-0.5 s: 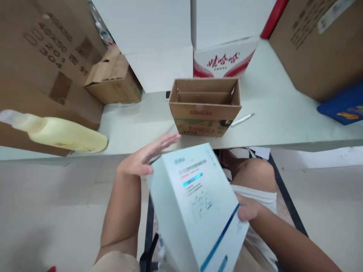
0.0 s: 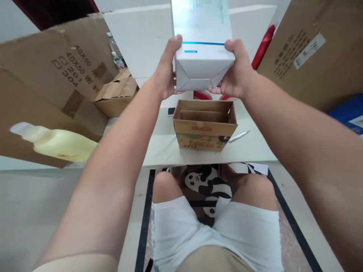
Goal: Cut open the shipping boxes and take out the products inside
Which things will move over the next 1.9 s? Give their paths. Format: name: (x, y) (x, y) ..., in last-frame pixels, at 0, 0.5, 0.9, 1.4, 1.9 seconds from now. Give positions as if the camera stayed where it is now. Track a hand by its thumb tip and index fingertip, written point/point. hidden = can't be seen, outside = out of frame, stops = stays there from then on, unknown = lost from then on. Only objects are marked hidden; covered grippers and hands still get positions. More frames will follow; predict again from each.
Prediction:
white and pale blue product box: (202, 44) (223, 55) (283, 92) (264, 90) (253, 89)
right hand: (223, 52)/(212, 64) (243, 52)/(226, 62) (296, 102)/(282, 104) unknown

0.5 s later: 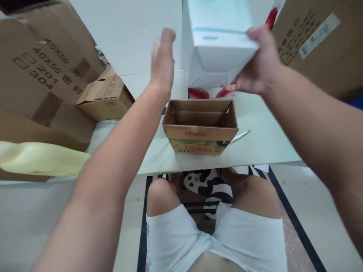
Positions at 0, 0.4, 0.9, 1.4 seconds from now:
white and pale blue product box: (218, 42) (290, 86) (267, 83) (253, 81)
left hand: (170, 43)/(176, 57) (229, 185)/(216, 178) (237, 190)/(224, 180) (242, 187)/(227, 175)
right hand: (245, 37)/(223, 51) (306, 98)/(289, 100) unknown

